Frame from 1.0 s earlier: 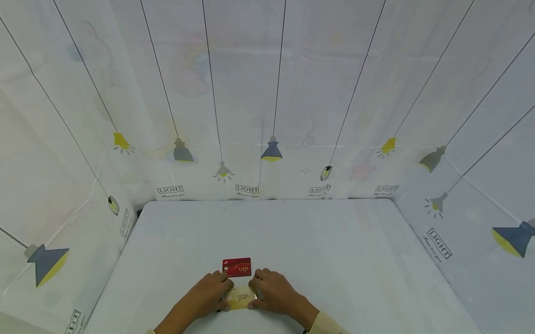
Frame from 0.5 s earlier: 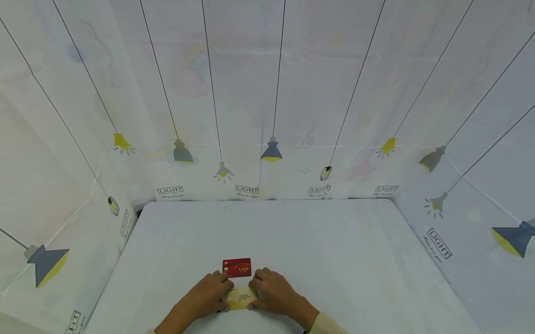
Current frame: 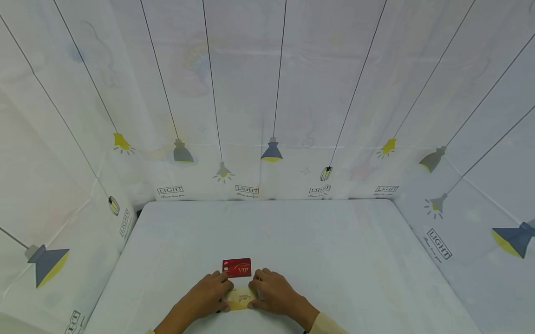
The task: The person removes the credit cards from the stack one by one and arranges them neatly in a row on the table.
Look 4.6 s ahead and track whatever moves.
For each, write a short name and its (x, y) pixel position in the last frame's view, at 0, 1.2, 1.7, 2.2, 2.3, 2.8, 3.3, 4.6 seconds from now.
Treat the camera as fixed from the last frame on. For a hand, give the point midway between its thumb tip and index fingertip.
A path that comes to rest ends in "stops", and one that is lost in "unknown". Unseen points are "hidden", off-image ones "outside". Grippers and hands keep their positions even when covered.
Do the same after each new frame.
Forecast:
left hand: (240, 296) (240, 296) (240, 297) (240, 296) (240, 296) (237, 294) (230, 284) (233, 268)
right hand: (256, 296) (256, 295) (256, 295) (256, 296) (256, 296) (256, 291) (259, 273) (252, 266)

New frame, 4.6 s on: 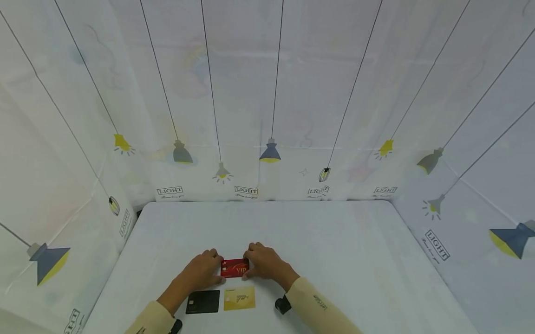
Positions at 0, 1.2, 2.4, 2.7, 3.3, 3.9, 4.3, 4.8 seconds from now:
left hand: (232, 268) (233, 268) (233, 268) (234, 268) (234, 267) (236, 267) (239, 268) (243, 268)

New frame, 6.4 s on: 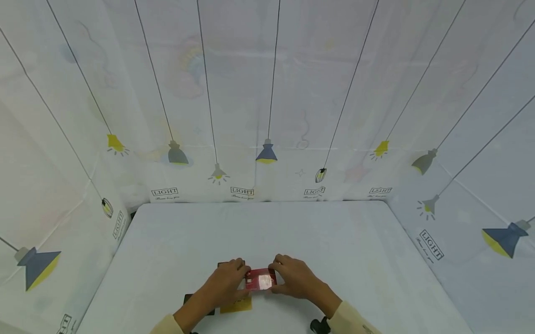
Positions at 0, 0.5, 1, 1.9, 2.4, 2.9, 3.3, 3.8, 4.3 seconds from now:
red VIP credit card: (261, 279) (265, 284) (268, 286) (270, 290) (272, 291) stops
left hand: (258, 279) (262, 284) (265, 287) (268, 290) (269, 292) stops
right hand: (276, 277) (279, 282) (281, 284) (283, 288) stops

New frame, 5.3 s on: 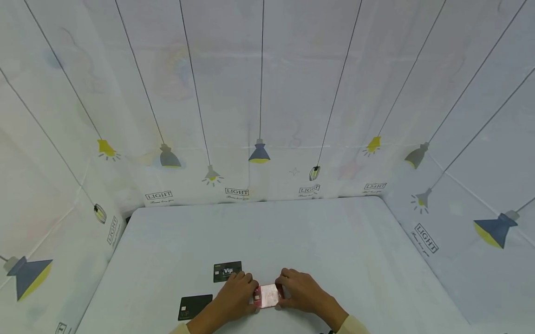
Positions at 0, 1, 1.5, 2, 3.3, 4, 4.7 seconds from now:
left hand: (266, 295) (265, 295) (265, 295) (265, 295) (265, 296) (265, 295) (243, 279)

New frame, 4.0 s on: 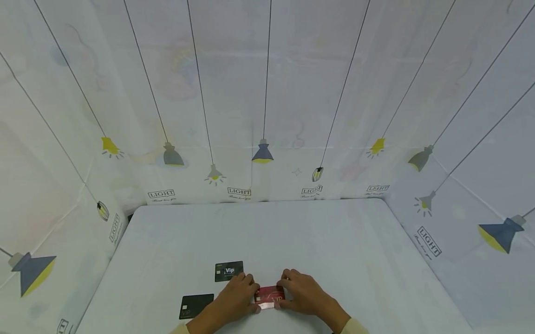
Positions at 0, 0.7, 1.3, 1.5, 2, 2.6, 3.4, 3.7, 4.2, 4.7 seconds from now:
left hand: (267, 296) (244, 279) (231, 272) stops
right hand: (283, 293) (279, 285) (256, 270) (250, 267) (244, 267) stops

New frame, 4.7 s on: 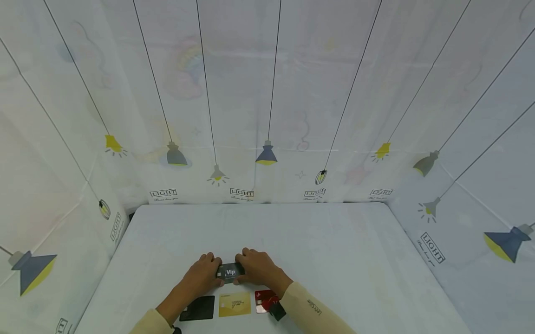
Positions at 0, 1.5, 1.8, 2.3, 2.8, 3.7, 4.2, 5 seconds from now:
dark card with white Vip lettering: (230, 272) (233, 271) (236, 272) (241, 272) (247, 273) (260, 275) (268, 277) (280, 279)
left hand: (231, 272) (236, 270) (237, 270) (242, 271) (247, 272) (257, 275) (266, 277) (276, 280)
right hand: (243, 269) (245, 271) (248, 272) (253, 273) (259, 273) (271, 274) (279, 276) (291, 278)

